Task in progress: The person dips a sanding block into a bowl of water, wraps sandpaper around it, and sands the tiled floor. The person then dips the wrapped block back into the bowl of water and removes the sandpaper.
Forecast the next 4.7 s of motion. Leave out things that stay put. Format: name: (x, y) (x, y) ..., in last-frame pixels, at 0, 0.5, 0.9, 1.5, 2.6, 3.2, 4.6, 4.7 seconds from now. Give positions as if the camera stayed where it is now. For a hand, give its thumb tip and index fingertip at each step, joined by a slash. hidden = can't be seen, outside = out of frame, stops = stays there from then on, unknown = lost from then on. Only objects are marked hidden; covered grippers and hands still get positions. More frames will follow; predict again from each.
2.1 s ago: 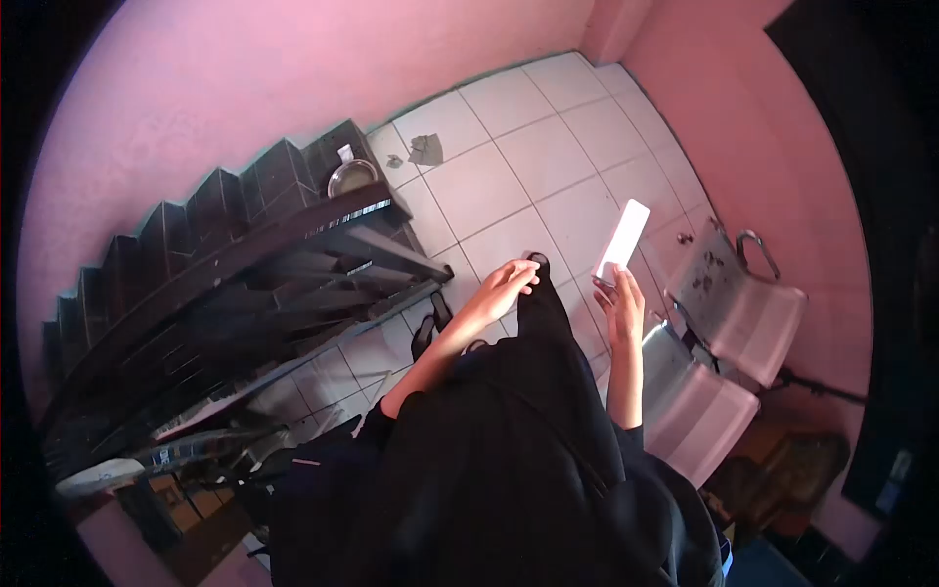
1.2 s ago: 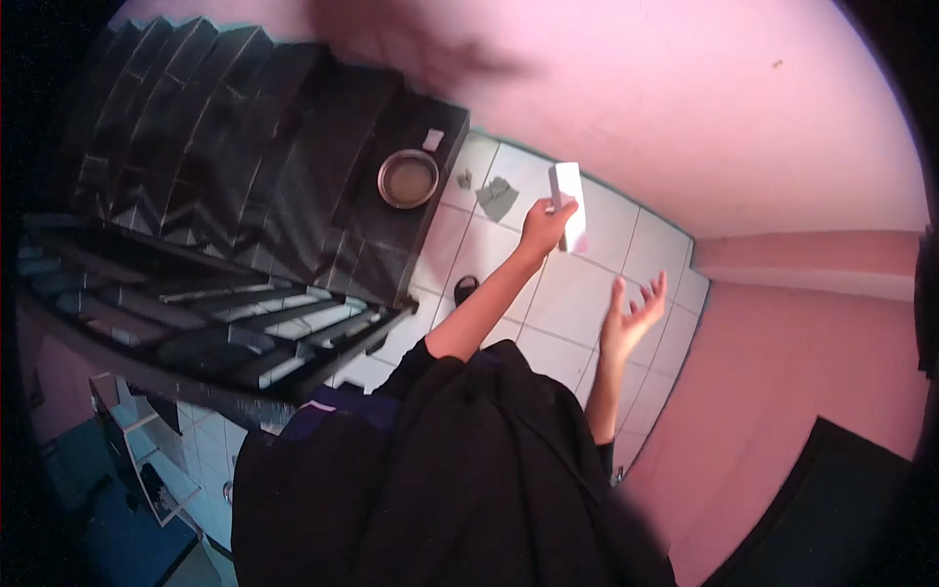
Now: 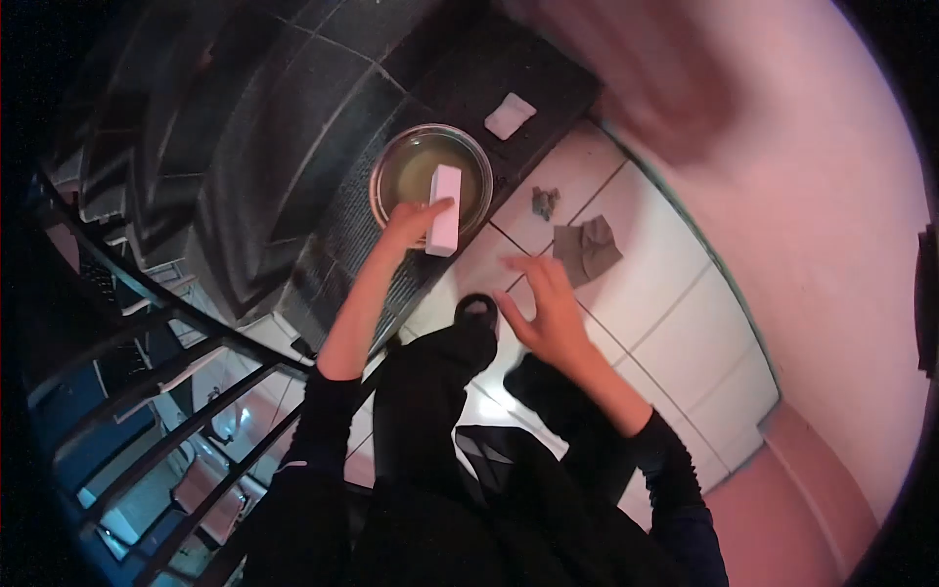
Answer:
white rectangular sanding block: (443, 210) (444, 195) (438, 192) (419, 193) (426, 180) (423, 186) (466, 171) (491, 168)
left hand: (450, 201)/(439, 217) (436, 179)/(455, 177) (411, 181)/(447, 195) (420, 205)/(401, 179) (421, 207)/(401, 185) (414, 212)/(400, 186) (448, 240)/(460, 225) (485, 248)/(506, 242)
right hand: (503, 294)/(508, 257) (461, 229)/(441, 202) (458, 201)/(448, 174) (442, 193)/(425, 173) (444, 184)/(432, 161) (441, 191)/(425, 171) (483, 179)/(503, 134) (511, 173)/(536, 133)

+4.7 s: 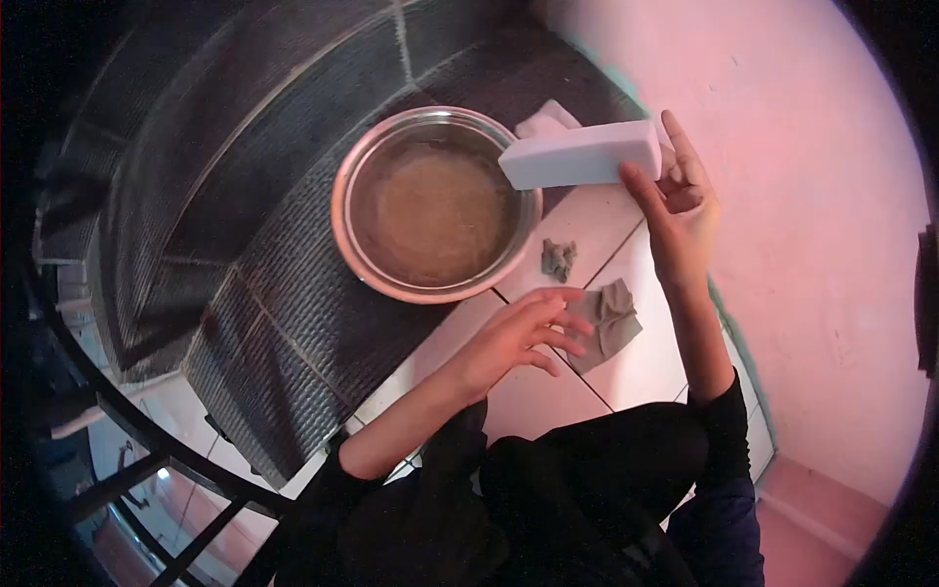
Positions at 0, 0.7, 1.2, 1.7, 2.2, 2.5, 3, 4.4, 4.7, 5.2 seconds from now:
white rectangular sanding block: (581, 156) (663, 355) (632, 349) (629, 345) (627, 342) (607, 328) hidden (610, 325) (623, 327) (618, 335)
small crumpled grey-green sandpaper: (558, 260) (558, 260) (558, 260) (558, 260) (565, 260) (557, 259) (593, 294) (574, 312) (580, 317) (586, 340)
large grey sandpaper sheet: (606, 323) (608, 326) (610, 322) (603, 321) (628, 323) stops
small white block fragment: hidden hidden hidden hidden hidden (562, 264) (604, 297) (525, 186) stops
left hand: (553, 297)/(575, 291) (589, 329)/(590, 304) (590, 324)/(583, 315) (586, 321)/(580, 315) (567, 277)/(568, 257) (561, 270)/(558, 256) (589, 295)/(587, 286) (573, 283)/(578, 285) (596, 309)/(585, 294) (603, 324)/(595, 318)
right hand: (627, 162)/(660, 112) (680, 372)/(686, 368) (650, 368)/(645, 365) (646, 366)/(644, 360) (639, 363)/(643, 355) (612, 347)/(621, 339) (611, 305)/(620, 285) (612, 336)/(628, 319) (623, 336)/(630, 331) (632, 340)/(615, 335)

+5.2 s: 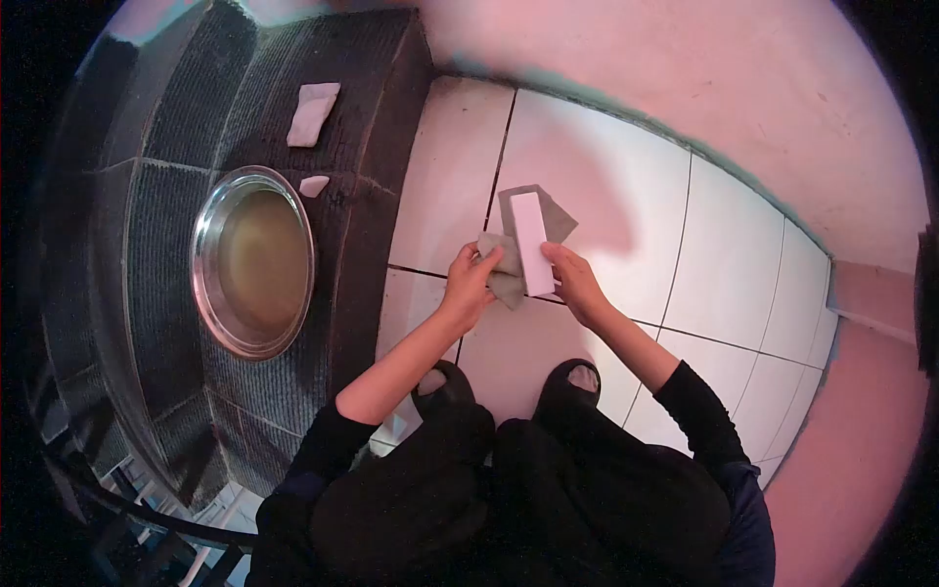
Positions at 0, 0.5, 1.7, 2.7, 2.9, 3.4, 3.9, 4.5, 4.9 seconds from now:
white rectangular sanding block: (533, 244) (522, 247) (514, 281) (528, 282) (538, 295) (570, 309) (667, 277) (664, 264) (675, 250)
small crumpled grey-green sandpaper: (502, 269) (494, 279) (529, 267) (559, 300) (572, 321) (593, 342) (664, 304) (671, 284) (676, 269)
large grey sandpaper sheet: (550, 222) (550, 222) (550, 222) (550, 222) (550, 222) (550, 222) (525, 236) (483, 256) (459, 248)
left hand: (499, 246)/(495, 241) (480, 244)/(495, 251) (471, 238)/(501, 243) (519, 260)/(519, 240) (543, 295)/(542, 258) (574, 317)/(585, 261) (517, 299)/(526, 265) (485, 287)/(483, 264) (465, 275)/(457, 257)
right hand: (548, 241)/(534, 245) (532, 255)/(532, 241) (553, 252)/(555, 230) (595, 279)/(558, 280) (566, 324)/(562, 294) (570, 361)/(558, 313) (662, 282)/(676, 274) (657, 284)/(684, 269) (667, 268)/(686, 255)

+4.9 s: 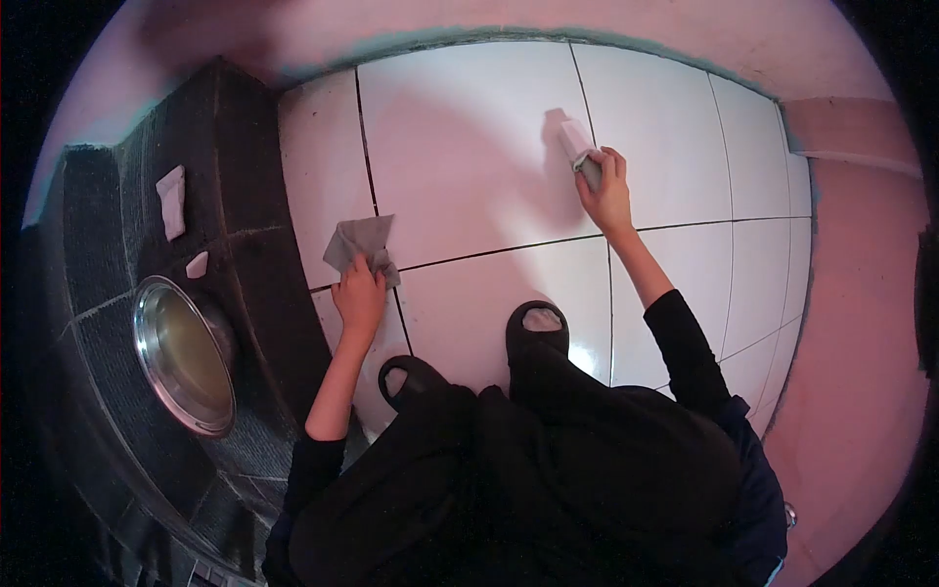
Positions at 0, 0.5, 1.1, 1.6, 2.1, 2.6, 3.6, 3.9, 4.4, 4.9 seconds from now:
white rectangular sanding block: (581, 150) (568, 159) (561, 167) (551, 180) (567, 197) (586, 204) (592, 208) (593, 210) stops
small crumpled grey-green sandpaper: (590, 170) (581, 183) (579, 185) (562, 204) (576, 217) (586, 224) (593, 230) (596, 232) (601, 231) (606, 231)
large grey sandpaper sheet: (362, 247) (361, 247) (350, 243) (340, 242) stops
left hand: (377, 270)/(362, 256) (378, 270)/(365, 258) (364, 264)/(351, 255) (375, 308)/(358, 272) (365, 320)/(353, 295) (353, 348)/(350, 326) stops
right hand: (581, 173)/(596, 150) (575, 189)/(580, 165) (575, 197)/(571, 175) (558, 219)/(556, 194) (564, 228)/(574, 202) (578, 232)/(589, 211) (570, 83)/(575, 81) (586, 231)/(596, 209) (573, 73)/(572, 73) (596, 232)/(606, 214)

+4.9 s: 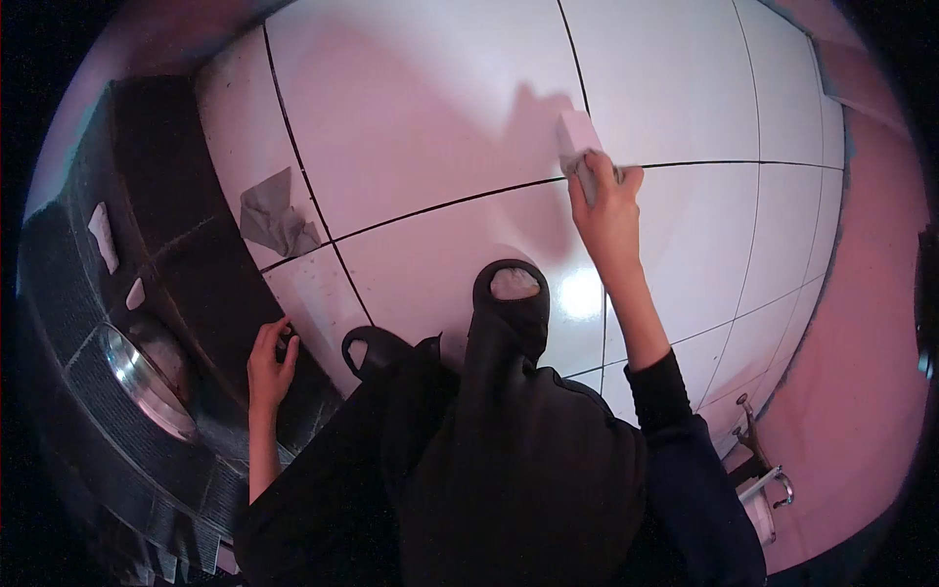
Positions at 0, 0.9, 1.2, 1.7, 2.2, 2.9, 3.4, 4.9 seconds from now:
white rectangular sanding block: (581, 145) (587, 149) (586, 142) (584, 131) (573, 67) (563, 12) (579, 84) (589, 111)
small crumpled grey-green sandpaper: (588, 175) (593, 181) (591, 171) (588, 153) (576, 82) (563, 17) (581, 105) (589, 134)
right hand: (575, 177)/(588, 152) (583, 183)/(594, 159) (542, 5)/(549, 0) (578, 156)/(595, 134) (571, 87)/(586, 66) (557, 12)/(569, 5) (571, 107)/(588, 86) (582, 137)/(595, 112)

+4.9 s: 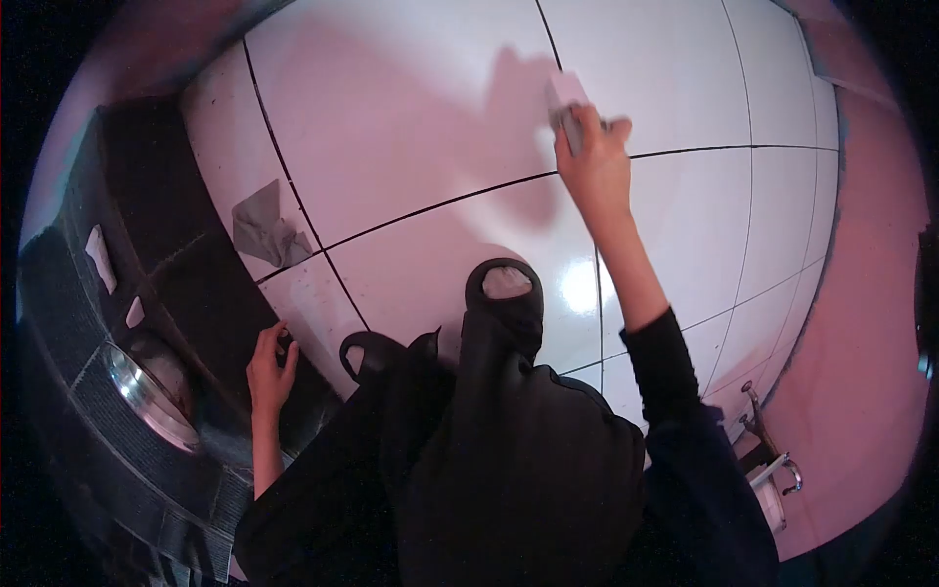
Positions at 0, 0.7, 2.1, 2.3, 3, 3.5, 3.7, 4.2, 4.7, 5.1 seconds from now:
white rectangular sanding block: (569, 104) (579, 154) hidden (540, 6) (562, 94) (575, 166) (564, 126) (565, 134) (564, 101) (565, 119)
small crumpled grey-green sandpaper: (571, 128) (584, 182) hidden (541, 14) (533, 9) (583, 197) (569, 153) (570, 160) (566, 118) (570, 144)
right hand: (563, 131)/(576, 105) (572, 179)/(585, 155) outside (538, 15)/(550, 10) (524, 0)/(529, 1) (575, 201)/(584, 171) (561, 157)/(573, 130) (568, 168)/(576, 138) (564, 124)/(579, 97) (562, 150)/(575, 125)

